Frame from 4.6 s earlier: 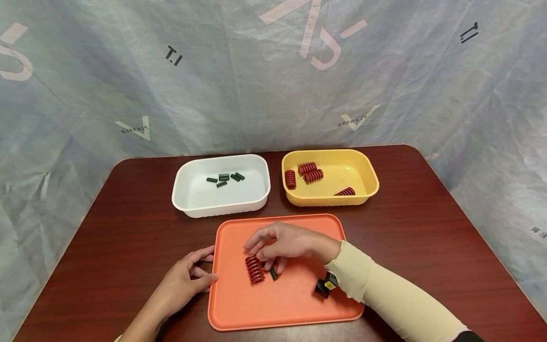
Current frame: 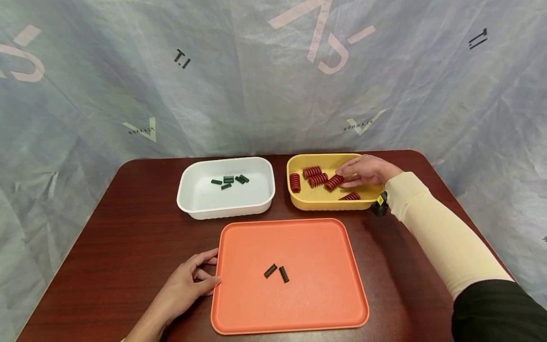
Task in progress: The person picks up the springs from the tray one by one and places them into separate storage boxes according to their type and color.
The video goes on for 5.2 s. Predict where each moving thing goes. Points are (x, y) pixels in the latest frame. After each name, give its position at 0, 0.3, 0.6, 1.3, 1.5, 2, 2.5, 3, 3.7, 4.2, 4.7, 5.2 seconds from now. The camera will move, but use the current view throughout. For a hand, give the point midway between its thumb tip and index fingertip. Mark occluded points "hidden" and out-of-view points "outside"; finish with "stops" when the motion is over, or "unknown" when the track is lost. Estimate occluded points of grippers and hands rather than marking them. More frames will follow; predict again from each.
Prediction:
left hand: (221, 264) (221, 265) (221, 264) (222, 265) (222, 265) (222, 264) (222, 264) (222, 264) (221, 263) (231, 251) (263, 261) (271, 259)
right hand: (339, 172) (342, 168) (342, 164) (344, 181) (347, 191) (353, 228) (356, 247) (350, 253) stops

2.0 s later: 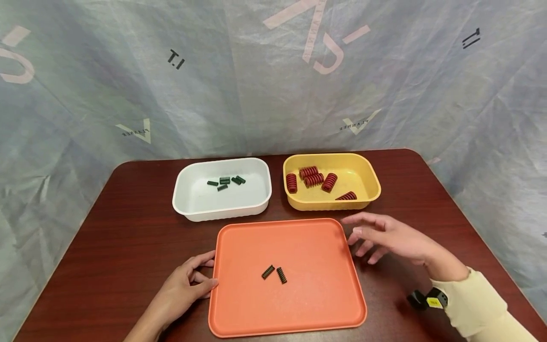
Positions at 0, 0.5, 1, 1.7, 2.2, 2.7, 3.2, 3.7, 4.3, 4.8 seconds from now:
left hand: (218, 267) (219, 266) (219, 266) (218, 265) (228, 253) (260, 262) (268, 260) stops
right hand: (350, 228) (353, 247) (347, 253) stops

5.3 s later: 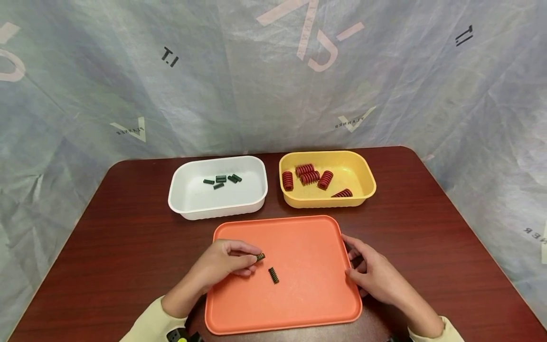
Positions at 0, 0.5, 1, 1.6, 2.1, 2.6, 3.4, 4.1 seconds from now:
small dark green spring: (259, 257) (245, 232) (233, 198) (224, 182) (218, 182) (219, 184) stops
left hand: (259, 257) (245, 231) (232, 197) (225, 178) (221, 175) (220, 180) (218, 178) (234, 184)

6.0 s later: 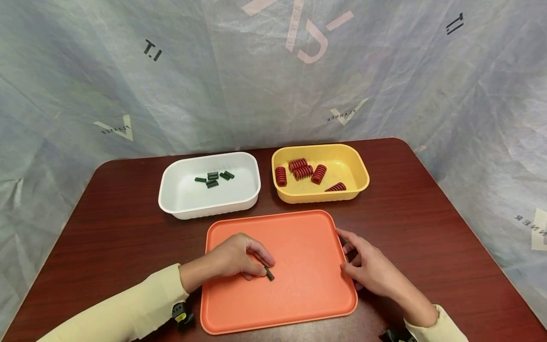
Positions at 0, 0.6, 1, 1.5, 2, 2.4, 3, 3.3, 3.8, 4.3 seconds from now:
small dark green spring: (268, 273) (270, 271) (270, 257) (260, 230) (240, 193) (230, 182) (214, 180) (209, 180) stops
left hand: (269, 272) (270, 269) (269, 255) (257, 228) (236, 192) (224, 180) (214, 176) (209, 176) (209, 179) (206, 173)

